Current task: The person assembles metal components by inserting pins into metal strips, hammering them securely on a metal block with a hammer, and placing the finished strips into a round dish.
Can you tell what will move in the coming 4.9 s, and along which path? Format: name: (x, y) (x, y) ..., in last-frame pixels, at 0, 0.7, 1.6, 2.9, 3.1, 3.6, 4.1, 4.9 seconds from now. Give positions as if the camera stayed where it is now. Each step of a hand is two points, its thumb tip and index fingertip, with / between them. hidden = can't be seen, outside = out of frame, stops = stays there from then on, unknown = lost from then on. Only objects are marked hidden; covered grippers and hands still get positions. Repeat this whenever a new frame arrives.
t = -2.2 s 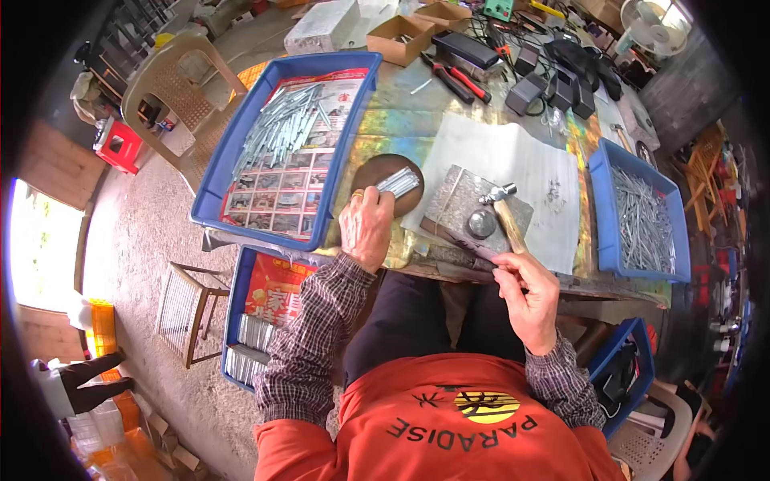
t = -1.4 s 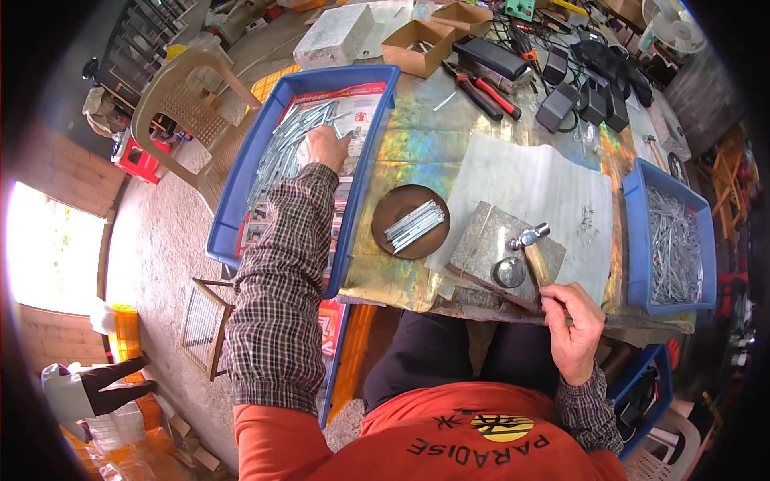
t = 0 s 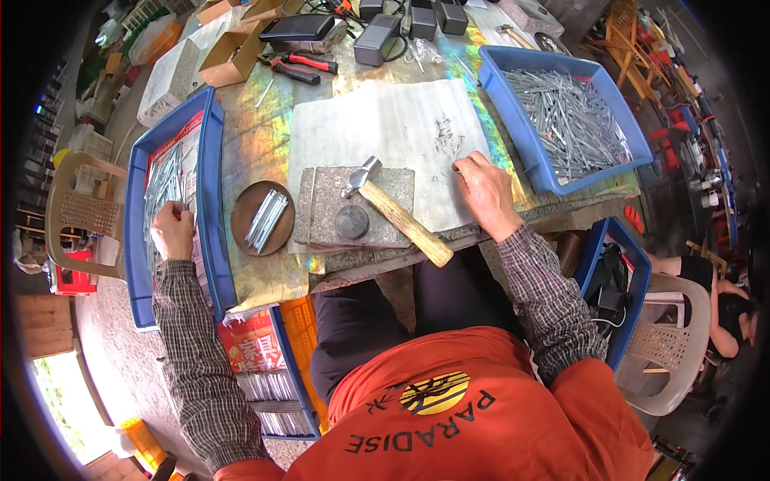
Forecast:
thin metal strip: hidden (257, 208) (333, 237) (332, 243) (333, 247) (326, 250) (313, 210) (340, 206)
left hand: (184, 211)/(181, 212) (278, 228)/(277, 219) (345, 243)/(344, 230) (346, 251)/(341, 239) (349, 256)/(348, 243) (342, 257)/(341, 243) (329, 212)/(328, 205) (344, 216)/(339, 205)
right hand: (463, 174)/(459, 169) (470, 174)/(469, 167) (394, 258)/(387, 246) (388, 253)/(389, 248) (386, 259)/(392, 244) (381, 259)/(384, 255) (404, 246)/(409, 244) (388, 227)/(381, 208)

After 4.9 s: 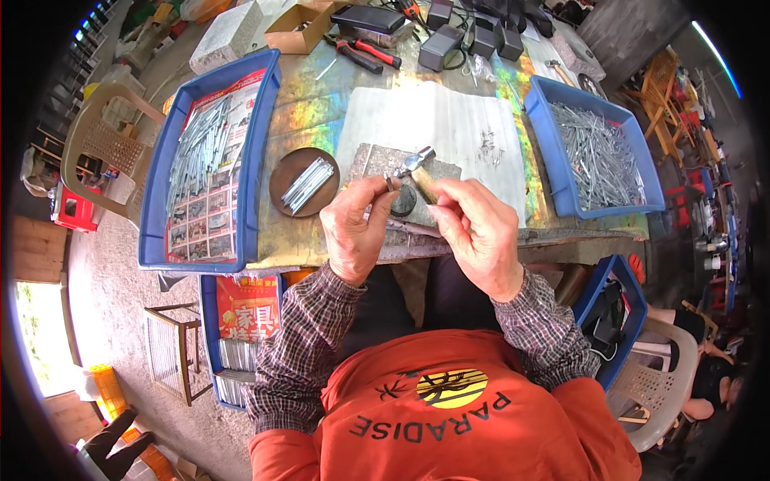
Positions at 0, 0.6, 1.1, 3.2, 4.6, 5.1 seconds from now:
ball-peen hammer with wooden handle: (425, 182) (425, 182) (425, 182) (442, 207) (437, 199) (437, 199)
thin metal strip: (390, 184) (387, 198) (402, 203) (409, 207) (389, 239) (389, 252)
left hand: (391, 194)/(389, 183) (393, 197)/(396, 184) (385, 197)/(392, 180) (392, 194)/(391, 186) (395, 249)/(395, 222) (374, 257)/(379, 245)
right hand: (436, 210)/(436, 189) (395, 204)/(397, 194) (405, 236)/(405, 220) (471, 244)/(475, 224) (396, 265)/(392, 244) (395, 244)/(388, 242)

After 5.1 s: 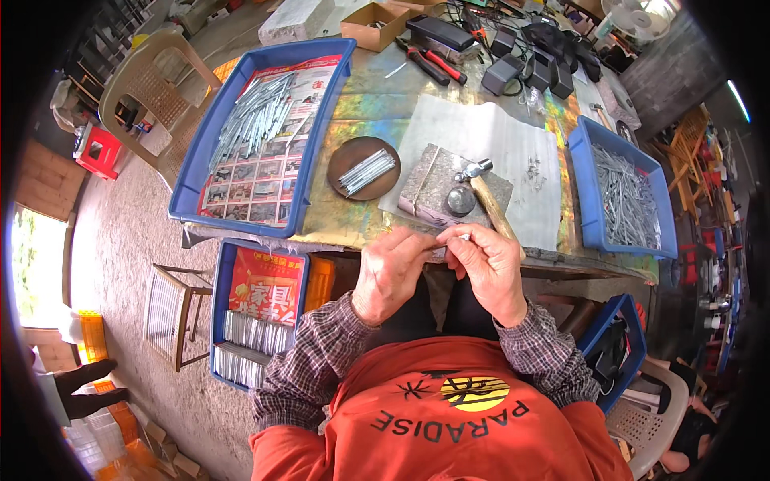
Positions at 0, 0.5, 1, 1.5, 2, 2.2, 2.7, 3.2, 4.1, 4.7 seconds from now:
thin metal strip: (440, 247) (370, 167) hidden hidden hidden hidden hidden hidden hidden hidden
thin metal strip: hidden hidden hidden hidden hidden hidden (298, 107) (440, 191) (441, 204) (441, 215)
small metal pin: hidden hidden hidden hidden hidden hidden hidden (497, 229) (473, 238) (473, 239)
left hand: (423, 250)/(431, 239) (356, 181)/(356, 179) (290, 133)/(291, 129) (279, 137)/(276, 140) (272, 141)/(271, 140) (274, 144)/(273, 141) (305, 128)/(305, 122) (448, 205)/(448, 200) (454, 221)/(453, 212) (455, 229)/(450, 220)
right hand: (450, 239)/(442, 237) (477, 248)/(473, 237) (499, 237)/(493, 231) (540, 209)/(539, 206) (524, 208)/(524, 204) (521, 206)/(522, 206) (538, 216)/(543, 213) (508, 237)/(505, 226) (477, 247)/(481, 240) (478, 241)/(483, 234)

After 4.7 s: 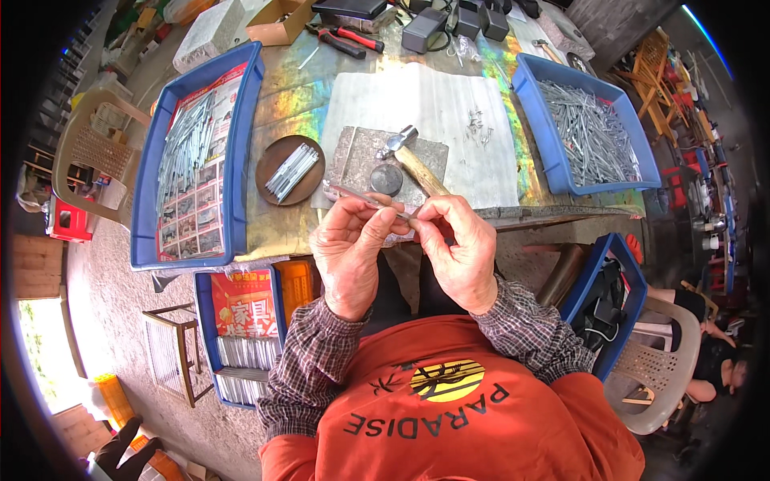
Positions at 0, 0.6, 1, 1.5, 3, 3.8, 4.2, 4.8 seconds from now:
ball-peen hammer with wooden handle: (419, 170) (419, 170) (419, 170) (419, 170) (419, 170) (419, 170) (428, 176) (475, 183)
thin metal strip: (368, 201) (365, 203) (366, 208) (358, 202) (374, 175) (387, 186) (396, 191) (393, 191)
left hand: (385, 213)/(379, 205) (382, 214)/(374, 209) (380, 215)/(375, 210) (372, 208)/(372, 202) (377, 182)/(376, 165) stops
right hand: (418, 218)/(421, 210) (418, 226)/(418, 215) (419, 223)/(424, 213) (410, 220)/(417, 216) (372, 176)/(373, 157) (392, 226)/(389, 208) (454, 215)/(451, 178) (490, 231)/(501, 201)

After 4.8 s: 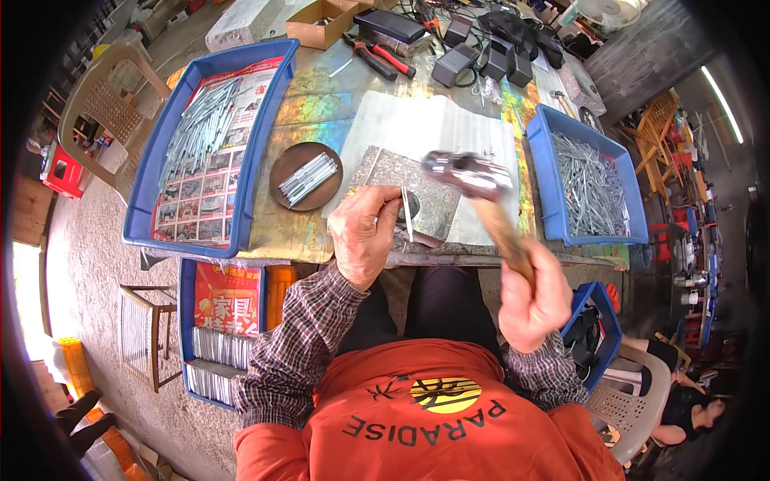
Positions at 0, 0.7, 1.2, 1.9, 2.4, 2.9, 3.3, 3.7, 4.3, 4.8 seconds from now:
ball-peen hammer with wooden handle: (496, 222) (468, 224) (470, 214) (435, 204) stops
thin metal strip: (408, 215) (410, 213) (408, 211) (341, 204) (392, 231) (392, 244) (314, 170) (312, 172) hidden hidden
left hand: (395, 200)/(397, 190) (396, 200)/(397, 193) (394, 197)/(395, 188) (356, 193)/(357, 190) (392, 246)/(395, 220) (382, 257)/(387, 243) (300, 192)/(302, 189) (289, 186)/(295, 178) (225, 141)/(219, 141) (229, 148)/(222, 146)
right hand: (498, 267)/(513, 241) (485, 268)/(494, 243) (483, 254)/(488, 236) (453, 238)/(462, 211) (393, 263)/(393, 240) (395, 240)/(394, 238) (416, 249)/(415, 233) (429, 248)/(426, 237) (428, 240)/(426, 232) (421, 241)/(420, 232)

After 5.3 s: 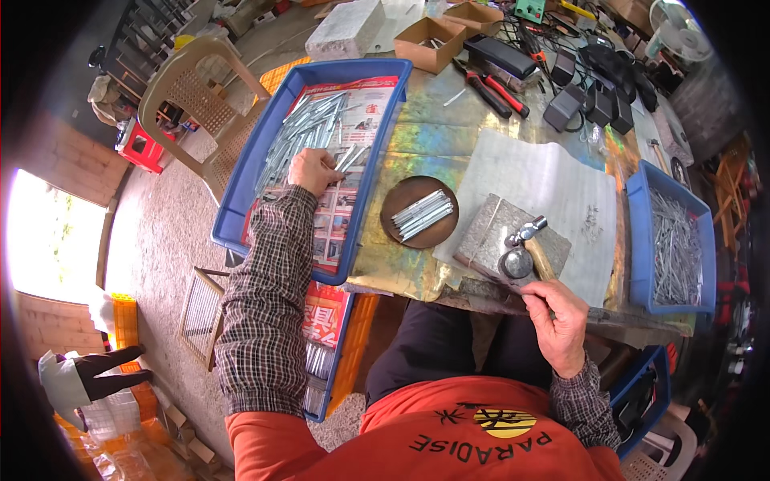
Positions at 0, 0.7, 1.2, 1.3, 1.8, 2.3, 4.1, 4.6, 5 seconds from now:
thin metal strip: (342, 160) (306, 154) (353, 168) (385, 199) (468, 217) (484, 232) (501, 272) stops
left hand: (342, 177)/(331, 172) (312, 165)/(309, 163) (360, 171)/(362, 162) (387, 188)/(388, 178) (477, 227)/(476, 216) (481, 245)/(481, 238) (508, 284)/(509, 272) stops
right hand: (527, 296)/(528, 289) (583, 280)/(584, 277) (572, 257)/(571, 248) (571, 256)/(569, 249) (574, 252)/(574, 249) (581, 264)/(585, 261) (533, 303)/(537, 303) (532, 298)/(537, 300) (528, 295)/(533, 296)

